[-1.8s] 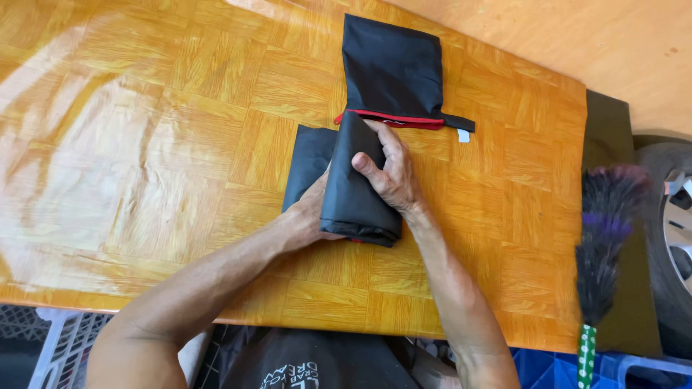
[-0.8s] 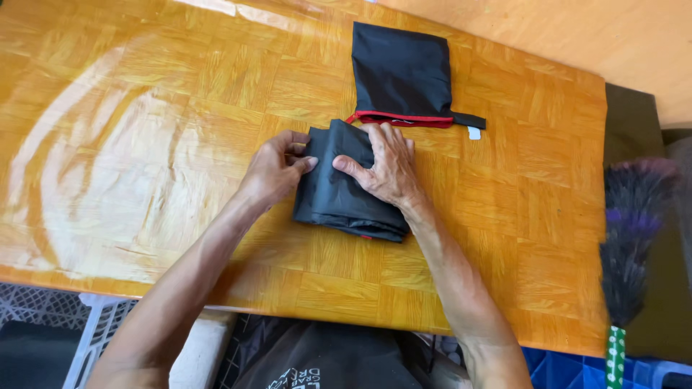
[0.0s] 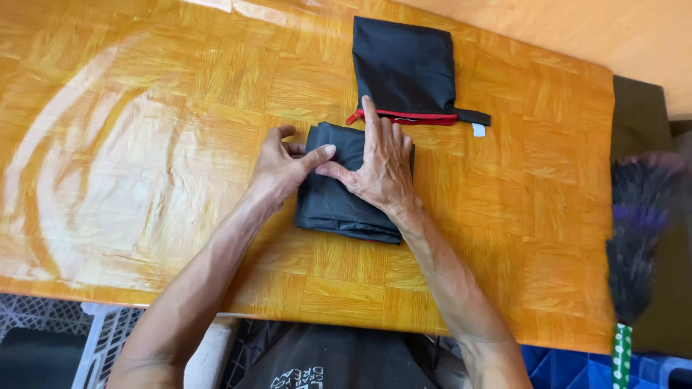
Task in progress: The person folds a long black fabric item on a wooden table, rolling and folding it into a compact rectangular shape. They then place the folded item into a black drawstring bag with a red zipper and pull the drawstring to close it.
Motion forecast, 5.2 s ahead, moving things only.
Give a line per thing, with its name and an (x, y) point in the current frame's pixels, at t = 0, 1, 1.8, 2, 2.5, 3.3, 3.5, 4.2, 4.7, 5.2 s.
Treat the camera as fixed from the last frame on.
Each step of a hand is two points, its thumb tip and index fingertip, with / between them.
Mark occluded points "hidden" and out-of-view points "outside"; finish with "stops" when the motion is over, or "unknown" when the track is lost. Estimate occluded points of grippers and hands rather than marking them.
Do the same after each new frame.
folded black fabric: (353, 184) (397, 193) (404, 192) (410, 193) (416, 209) (393, 191) (394, 190) (410, 194) (420, 196) (417, 199)
left hand: (331, 150)/(292, 134) (371, 219)/(353, 147) (371, 208)/(344, 178) (368, 201)/(351, 177) (379, 208)/(354, 202) (372, 179)/(376, 140) (374, 173)/(375, 137) (379, 207)/(379, 173) (392, 213)/(388, 202) (386, 219)/(383, 190)
right hand: (317, 170)/(365, 98) (412, 206)/(439, 177) (355, 196)/(377, 178) (339, 207)/(379, 174) (341, 158)/(376, 176) (392, 179)/(412, 149) (391, 180)/(411, 146) (442, 196)/(458, 165) (451, 216)/(493, 202) (471, 193)/(500, 180)

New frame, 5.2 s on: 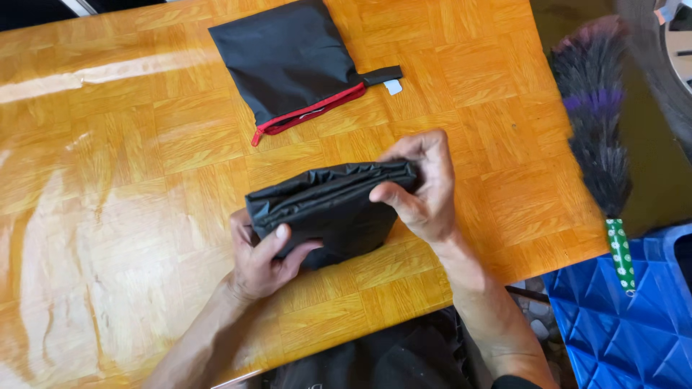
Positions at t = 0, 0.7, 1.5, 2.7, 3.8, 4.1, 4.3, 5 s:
folded black fabric: (330, 212) (328, 206) (320, 213) (287, 215) (324, 198) (323, 197) (311, 174) (338, 191)
left hand: (315, 239)/(299, 213) (289, 209)/(262, 165) (296, 208)/(272, 158) (286, 255)/(199, 157) (372, 212)/(327, 149) (366, 207)/(328, 146) (315, 181)/(191, 123) (330, 181)/(289, 134)
right hand: (371, 190)/(401, 157) (340, 166)/(344, 167) (301, 217)/(300, 172) (336, 226)/(331, 180) (324, 126)/(350, 132) (335, 120)/(349, 133) (363, 127)/(372, 116) (348, 117)/(367, 128)

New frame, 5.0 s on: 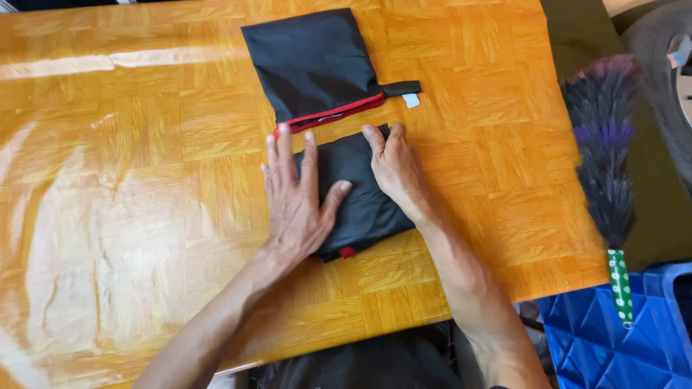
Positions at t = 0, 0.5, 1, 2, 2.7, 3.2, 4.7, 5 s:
folded black fabric: (351, 194) (349, 188) (370, 179) (339, 169) (345, 157) (345, 166) (309, 208) (312, 201)
left hand: (346, 184)/(312, 135) (325, 174)/(304, 141) (337, 222)/(305, 213) (300, 153)/(307, 126) (321, 194)/(313, 147) (331, 196)/(312, 154) (289, 148)/(282, 153) (292, 148)/(279, 154)
right hand: (368, 125)/(385, 138) (379, 124)/(392, 130) (440, 179)/(431, 131) (350, 130)/(360, 148) (362, 122)/(366, 143) (367, 134)/(367, 125) (356, 172)/(342, 150) (361, 148)/(353, 167)

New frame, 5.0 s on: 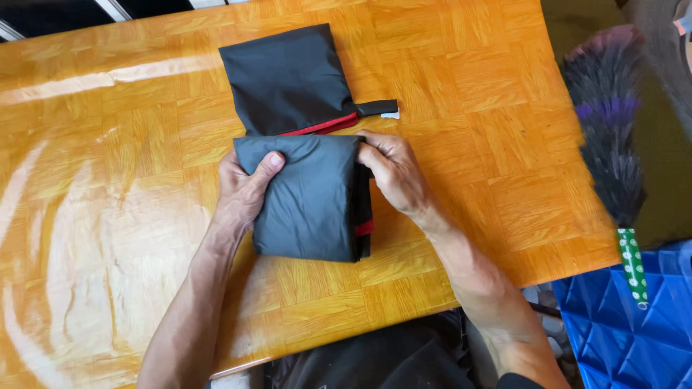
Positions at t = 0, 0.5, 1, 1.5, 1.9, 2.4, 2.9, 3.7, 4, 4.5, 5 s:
folded black fabric: (306, 198) (305, 189) (298, 177) (267, 151) (301, 191) (330, 210) (352, 198) (355, 197) (357, 196) (360, 186) (378, 156)
black pouch with red zipper: (289, 82) (289, 82) (289, 82) (289, 82) (289, 82) (289, 82) (289, 82) (279, 83) (280, 109) (268, 134) (261, 129)
left hand: (282, 147)/(271, 154) (283, 154)/(259, 153) (264, 147)/(241, 150) (225, 142)/(189, 138) (299, 219)/(279, 191) (304, 180)/(183, 102) (384, 230)/(346, 167) (295, 132)/(297, 127) (299, 131)/(313, 124) (316, 150)/(326, 138) (325, 128)/(327, 119)
right hand: (349, 142)/(343, 161) (349, 134)/(339, 123) (324, 160)/(364, 99) (304, 182)/(310, 162) (292, 235)/(329, 137) (327, 207)/(339, 154) (336, 184)/(357, 168) (360, 173)/(364, 158) (361, 169)/(366, 151) (363, 166)/(371, 136) (359, 139)/(362, 99)

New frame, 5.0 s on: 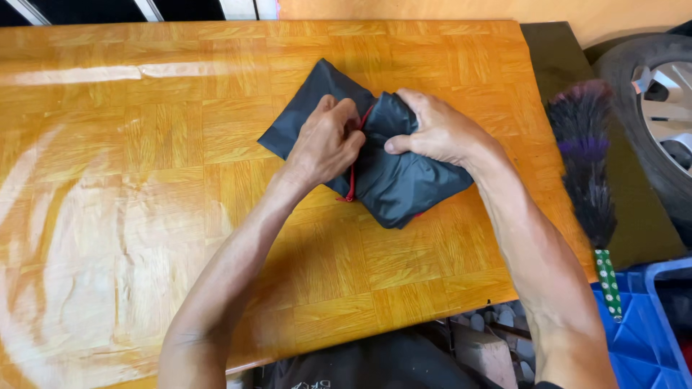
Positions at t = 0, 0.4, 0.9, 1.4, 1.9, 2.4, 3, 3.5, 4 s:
folded black fabric: (400, 164) (387, 172) (376, 179) (368, 186) (372, 164) (376, 178) (376, 187) (384, 192) (381, 192)
black pouch with red zipper: (317, 124) (303, 126) (304, 123) (319, 117) (397, 59) (401, 90) (403, 121) (424, 125) (416, 126)
left hand: (355, 135)/(356, 127) (343, 116)/(352, 111) (351, 111)/(359, 109) (393, 138)/(387, 138) (368, 132)/(337, 73) (355, 159)/(346, 130) (343, 182)/(345, 164) (377, 180)/(370, 131) (367, 180)/(370, 137)
right hand: (385, 147)/(390, 113) (369, 159)/(379, 126) (370, 163)/(377, 132) (375, 155)/(388, 121) (391, 143)/(426, 115) (394, 166)/(406, 125) (395, 177)/(405, 142) (400, 186)/(418, 137) (395, 181)/(416, 145)

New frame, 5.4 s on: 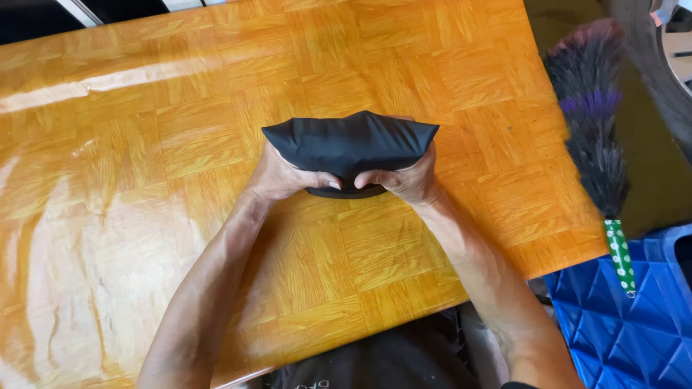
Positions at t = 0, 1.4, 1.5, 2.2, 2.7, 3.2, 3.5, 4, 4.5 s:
folded black fabric: (347, 193) (348, 149) (347, 153) (358, 157) (356, 158) hidden hidden hidden hidden
black pouch with red zipper: (350, 146) (350, 99) (350, 100) (353, 104) (348, 105) (355, 117) (347, 124) (340, 104) (345, 141)
left hand: (341, 182)/(333, 138) (326, 159)/(303, 132) (327, 157)/(301, 140) (328, 159)/(299, 151) (308, 160)/(294, 157) (318, 161)/(320, 169) (336, 132)/(313, 135) (289, 97)/(308, 80) (334, 135)/(329, 100)
right hand: (352, 178)/(374, 136) (372, 167)/(398, 137) (372, 166)/(397, 141) (387, 146)/(403, 143) (392, 155)/(403, 154) (339, 123)/(353, 73) (329, 111)/(356, 67) (363, 81)/(369, 57) (359, 93)/(383, 52)

